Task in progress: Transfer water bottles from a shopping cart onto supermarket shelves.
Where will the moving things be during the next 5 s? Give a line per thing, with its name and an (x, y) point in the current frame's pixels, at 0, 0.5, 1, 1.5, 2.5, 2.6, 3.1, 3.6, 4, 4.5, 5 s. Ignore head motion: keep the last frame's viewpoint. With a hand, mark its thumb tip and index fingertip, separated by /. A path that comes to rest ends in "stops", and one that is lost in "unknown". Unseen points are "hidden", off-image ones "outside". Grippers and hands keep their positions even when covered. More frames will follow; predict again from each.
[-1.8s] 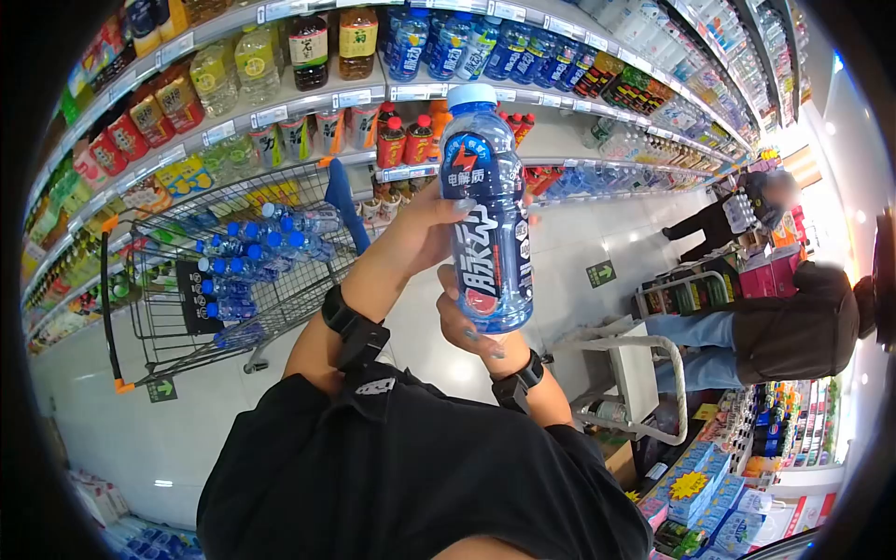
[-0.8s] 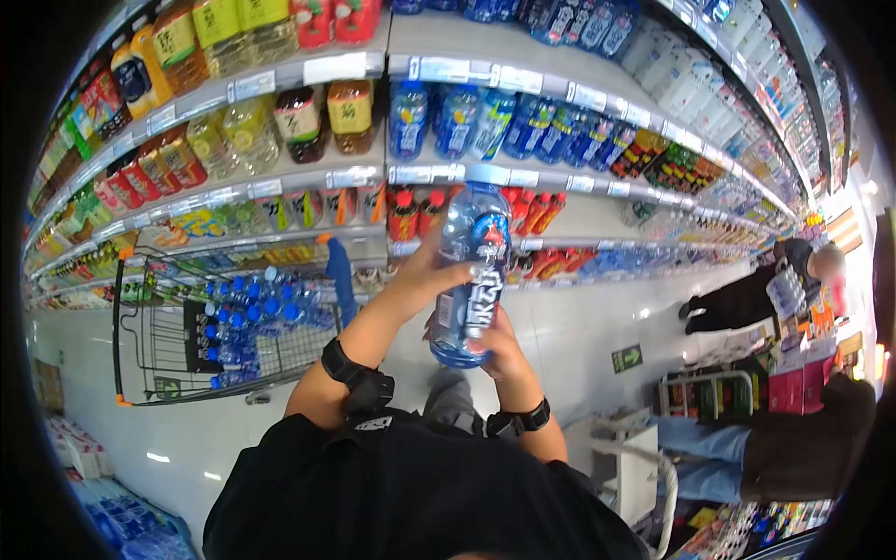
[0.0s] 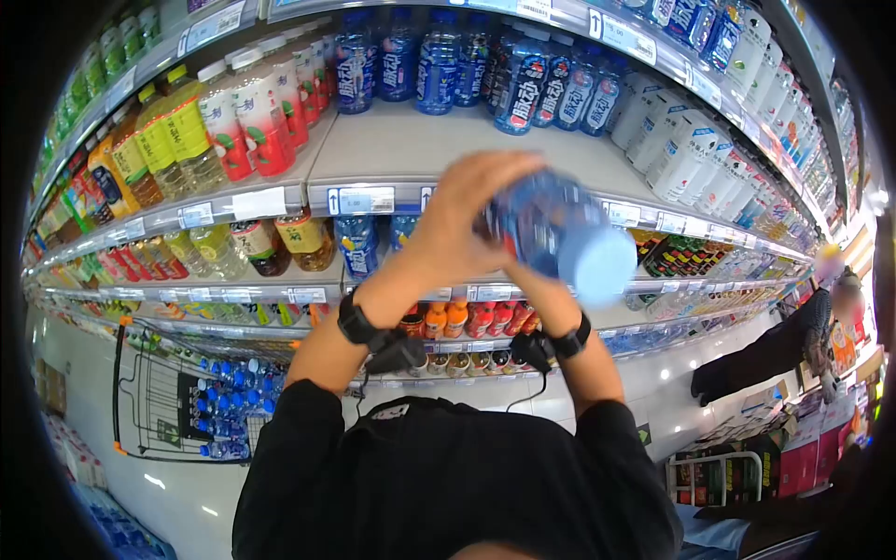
dark-label electrolyte drink bottle with pale blue cap: (550, 230) (570, 90) (569, 90) (566, 89) (562, 99) stops
left hand: (519, 240)/(540, 164) (557, 125)/(546, 84) (564, 110)/(544, 89) (562, 118)/(550, 85) (385, 480)/(382, 483) (363, 509)/(359, 507) (259, 509)/(266, 513) (198, 457)/(198, 450) (196, 437)/(193, 431) (194, 420)/(196, 416) (209, 435)/(215, 428)
right hand: (494, 223)/(515, 174) (538, 124)/(577, 108) (549, 127)/(579, 121) (551, 127)/(571, 119) (443, 461)/(442, 450) (439, 481)/(441, 477) (298, 472)/(304, 468) (199, 431)/(204, 436) (210, 413)/(214, 415) (197, 425)/(202, 417) (206, 429)/(214, 426)

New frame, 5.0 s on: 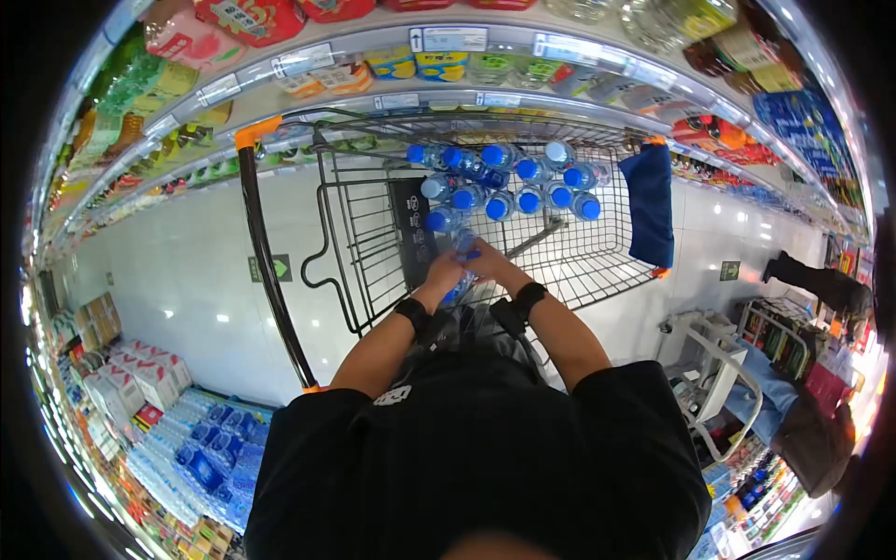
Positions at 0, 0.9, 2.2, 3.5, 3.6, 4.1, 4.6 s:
blue Mizone bottle with blue cap: (459, 269) (695, 462) (833, 325) (865, 256) (870, 246) hidden hidden
left hand: (467, 271)/(460, 253) (671, 519)/(704, 485) (838, 360)/(841, 324) unknown
right hand: (463, 263)/(466, 251) (681, 499)/(701, 476) (803, 376)/(823, 363) (846, 244)/(857, 226) (855, 216)/(868, 205) unknown

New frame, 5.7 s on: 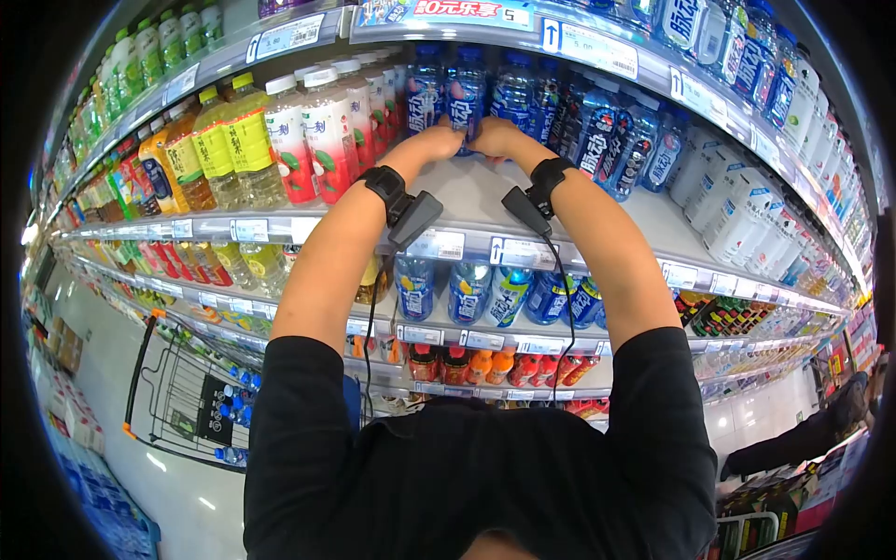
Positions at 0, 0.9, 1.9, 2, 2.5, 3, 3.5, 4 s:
blue Mizone bottle with blue cap: (466, 98) (456, 126) (456, 126) (456, 126) hidden hidden hidden hidden
left hand: (466, 131)/(442, 118) (424, 512)/(425, 513) (225, 497)/(235, 493) (219, 483)/(228, 478) (242, 420)/(250, 418) (261, 414)/(269, 414) (261, 430)/(271, 426) (248, 453)/(255, 428)
right hand: (469, 146)/(485, 149) (467, 487)/(468, 486) (250, 484)/(253, 483) (246, 464)/(250, 462) (256, 413)/(267, 405) (254, 398)/(260, 401) (263, 426)/(270, 424) (227, 427)/(236, 431)

